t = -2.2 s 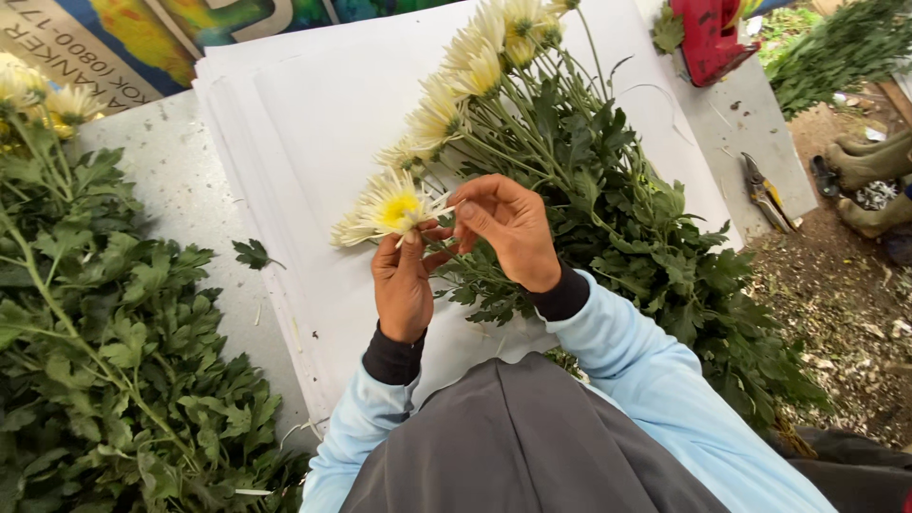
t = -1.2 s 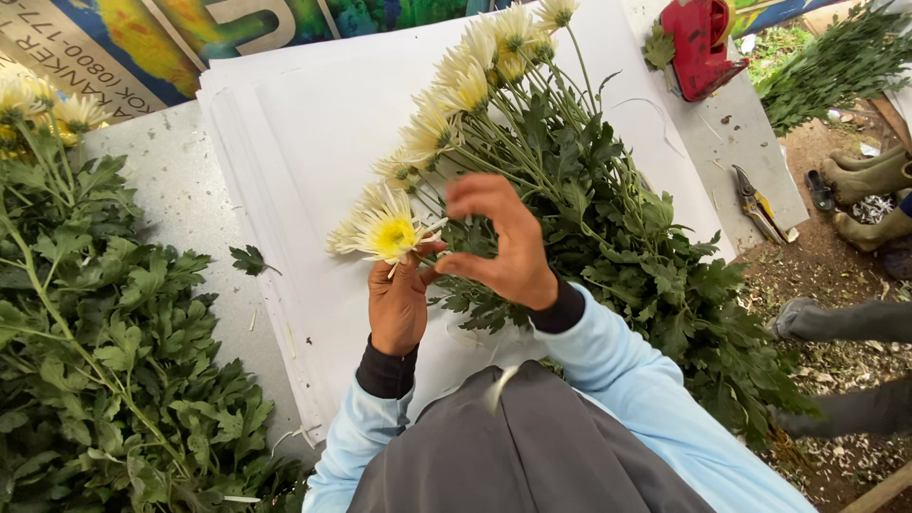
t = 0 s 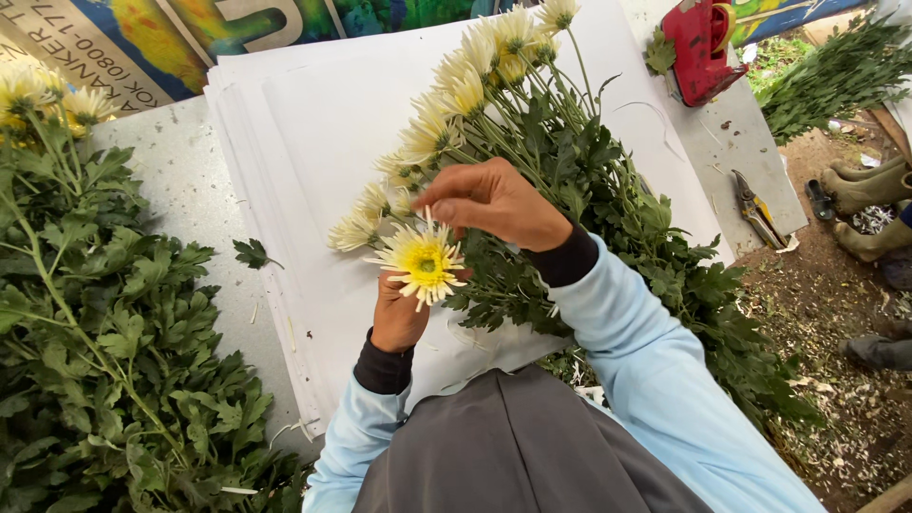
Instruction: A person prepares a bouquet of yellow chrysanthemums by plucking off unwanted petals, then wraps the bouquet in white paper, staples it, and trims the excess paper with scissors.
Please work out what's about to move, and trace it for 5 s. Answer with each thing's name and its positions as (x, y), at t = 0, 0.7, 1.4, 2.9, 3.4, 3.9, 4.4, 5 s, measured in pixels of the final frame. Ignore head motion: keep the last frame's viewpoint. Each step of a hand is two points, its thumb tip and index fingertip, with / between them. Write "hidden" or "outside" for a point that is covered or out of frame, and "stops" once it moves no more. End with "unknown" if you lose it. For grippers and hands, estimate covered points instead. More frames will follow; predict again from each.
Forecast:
yellow chrysanthemum stem: (425, 264) (433, 180) (450, 151) (389, 208) (403, 219) (409, 219) stops
left hand: (426, 273)/(423, 244) (439, 210)/(440, 218) (476, 241)/(474, 249) (417, 232)/(424, 232) (430, 239)/(433, 234) (436, 243)/(437, 238) (434, 246)/(435, 243) (434, 251)/(434, 255)
right hand: (438, 207)/(422, 211) (442, 227)/(435, 224) (461, 200)/(455, 210) (452, 214)/(437, 185) (441, 269)/(438, 255) (448, 291)/(445, 282) (436, 229)/(432, 228) (427, 246)/(427, 240)

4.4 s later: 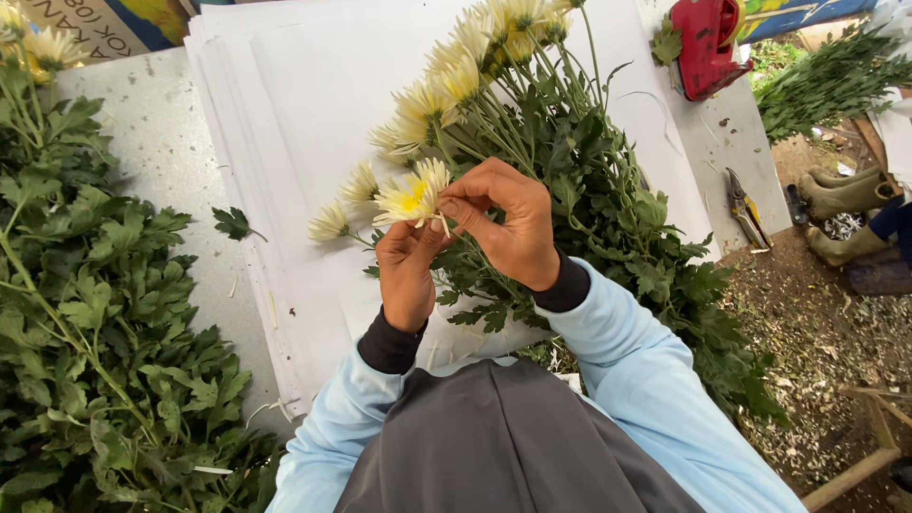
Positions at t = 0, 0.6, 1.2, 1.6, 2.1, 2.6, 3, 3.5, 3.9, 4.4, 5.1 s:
yellow chrysanthemum stem: (413, 197) (414, 192) (430, 203) (447, 211) (489, 235) (480, 256) (471, 266) (419, 255) (406, 256) stops
left hand: (437, 223)/(438, 220) (435, 228)/(436, 233) (449, 230)/(448, 220) (460, 242)/(452, 240) (484, 251)/(476, 253) (483, 270)/(477, 269) (475, 280)/(469, 269) (446, 268)/(443, 241) (440, 272)/(426, 239) (445, 272)/(429, 241) (437, 271)/(424, 244)
right hand: (447, 204)/(442, 203) (436, 222)/(437, 215) (459, 226)/(461, 211) (485, 289)/(489, 283) (520, 304)/(527, 297) (499, 214)/(490, 206) (479, 210)/(476, 210) (487, 250)/(483, 247) (463, 251)/(463, 259) (456, 265)/(462, 261) (495, 234)/(492, 238)

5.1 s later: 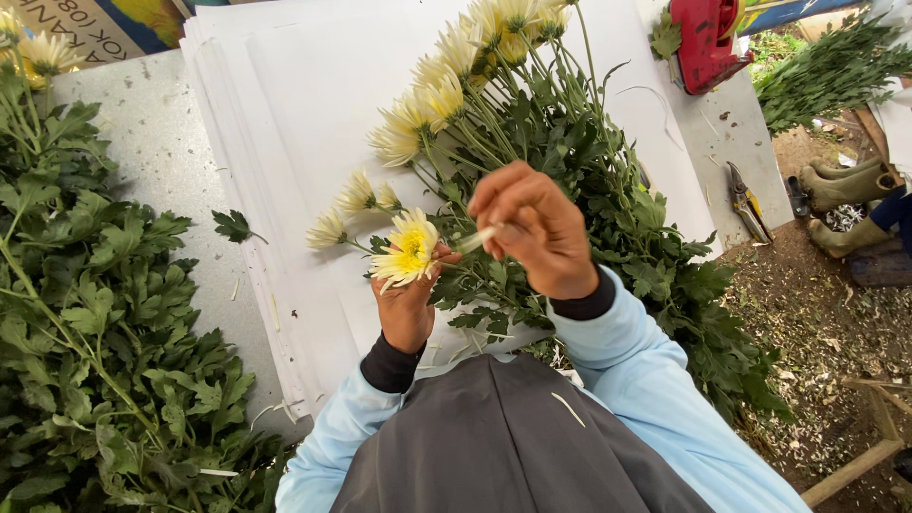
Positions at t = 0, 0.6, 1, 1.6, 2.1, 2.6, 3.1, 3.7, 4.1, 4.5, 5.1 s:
yellow chrysanthemum stem: (408, 251) (366, 195) (425, 196) (430, 223) (494, 121) (506, 138) (491, 159) (506, 159) (502, 183) (522, 197) (403, 216)
left hand: (438, 273)/(424, 245) (379, 271)/(352, 257) (439, 249)/(438, 227) (483, 245)/(462, 207) (424, 245)/(331, 224) (451, 200)/(449, 189) (466, 199)/(461, 195) (443, 215)/(446, 213) (444, 166)/(447, 160) (483, 273)/(478, 271) (441, 239)/(440, 237)
right hand: (495, 237)/(492, 240) (408, 285)/(401, 226) (486, 251)/(475, 235) (468, 255)/(470, 249) (495, 171)/(482, 167) (504, 187)/(492, 181) (496, 206)/(483, 194) (507, 202)/(491, 188) (508, 220)/(489, 189) (505, 226)/(507, 206) (472, 192)/(461, 181)

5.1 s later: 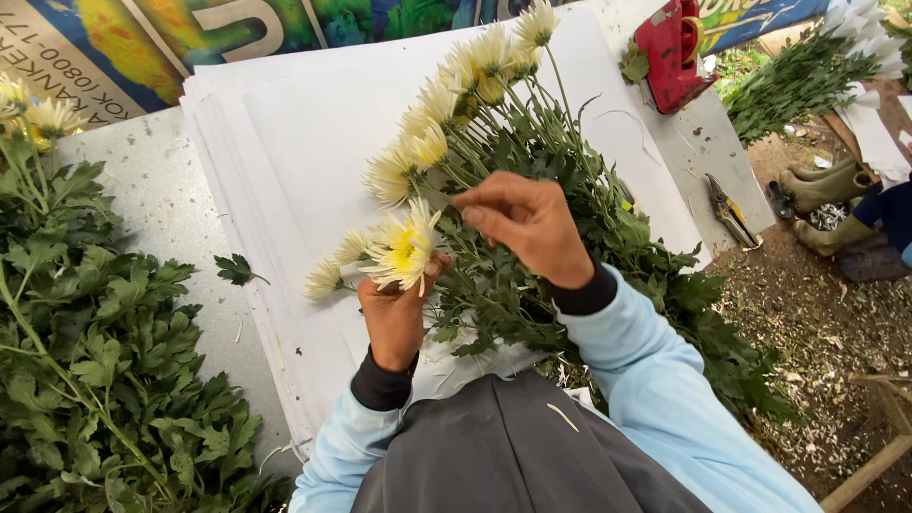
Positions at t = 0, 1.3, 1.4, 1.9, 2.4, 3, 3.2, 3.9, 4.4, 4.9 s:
yellow chrysanthemum stem: (405, 249) (396, 243) (397, 243) (405, 248) (409, 250) (336, 269) (352, 252) (384, 266) (368, 260) (376, 255)
left hand: (441, 268)/(440, 267) (431, 267)/(431, 252) (435, 269)/(430, 249) (437, 271)/(434, 263) (433, 266)/(427, 252) (360, 300)/(324, 300) (372, 286)/(343, 278) (412, 294)/(373, 286) (395, 285)/(371, 283) (404, 286)/(383, 285)
right hand: (468, 223)/(457, 213) (420, 278)/(410, 274) (417, 267)/(408, 267) (456, 309)/(452, 304) (439, 282)/(430, 289) (401, 307)/(385, 285) (376, 285)/(367, 264) (407, 271)/(400, 260) (424, 327)/(429, 334) (415, 297)/(414, 296)

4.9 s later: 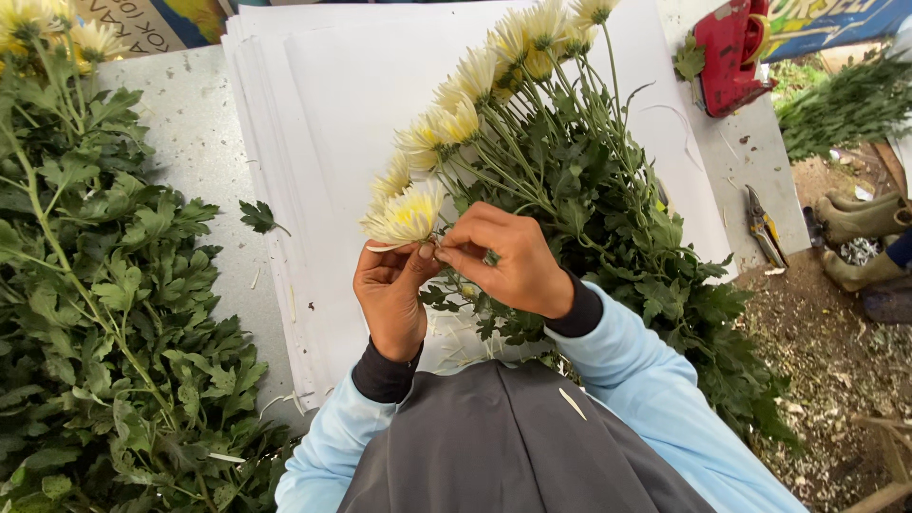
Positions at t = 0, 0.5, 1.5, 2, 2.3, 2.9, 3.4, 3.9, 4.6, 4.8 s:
yellow chrysanthemum stem: (405, 217) (429, 213) (434, 201) (461, 217) (453, 213) (457, 220) (455, 218) (459, 213) (464, 204) (464, 207)
left hand: (429, 252)/(408, 248) (444, 249)/(417, 255) (449, 234)/(420, 254) (465, 247)/(444, 266) (431, 247)/(422, 237) (422, 245)/(416, 223) (424, 256)/(419, 229) (427, 244)/(431, 231) (460, 300)/(461, 289) (441, 242)/(444, 231)
right hand: (441, 263)/(441, 261) (467, 254)/(462, 251) (482, 323)/(485, 326) (466, 248)/(461, 231) (462, 245)/(452, 233) (476, 251)/(455, 240) (472, 250)/(454, 238) (474, 245)/(456, 235) stops

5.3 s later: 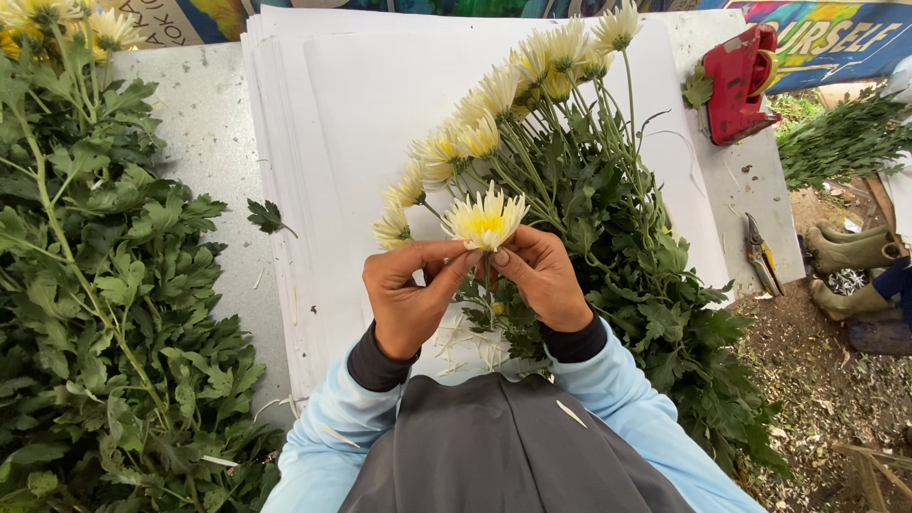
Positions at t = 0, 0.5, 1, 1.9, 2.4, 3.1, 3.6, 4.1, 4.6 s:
bunch of yellow chrysanthemums: (596, 202) (596, 202) (596, 202) (596, 202) (596, 202) (596, 202) (596, 202) (568, 224) (597, 212)
yellow chrysanthemum stem: (484, 221) (487, 219) (482, 225) (488, 222) (485, 230) (463, 297) (414, 278) hidden hidden
left hand: (474, 259)/(470, 251) (497, 341)/(507, 334) (485, 264)/(494, 248) (486, 259)/(479, 245) (467, 274)/(468, 266) (445, 304)/(452, 303) (429, 292)/(418, 281) (508, 346)/(489, 334) (593, 298)/(596, 282)
right hand: (496, 253)/(480, 251) (496, 253)/(482, 251) (490, 254)/(477, 257) (496, 257)/(481, 251) (495, 261)/(484, 253) (507, 261)/(503, 255) (566, 247)/(562, 242) (705, 250)/(693, 196) (625, 282)/(666, 234)

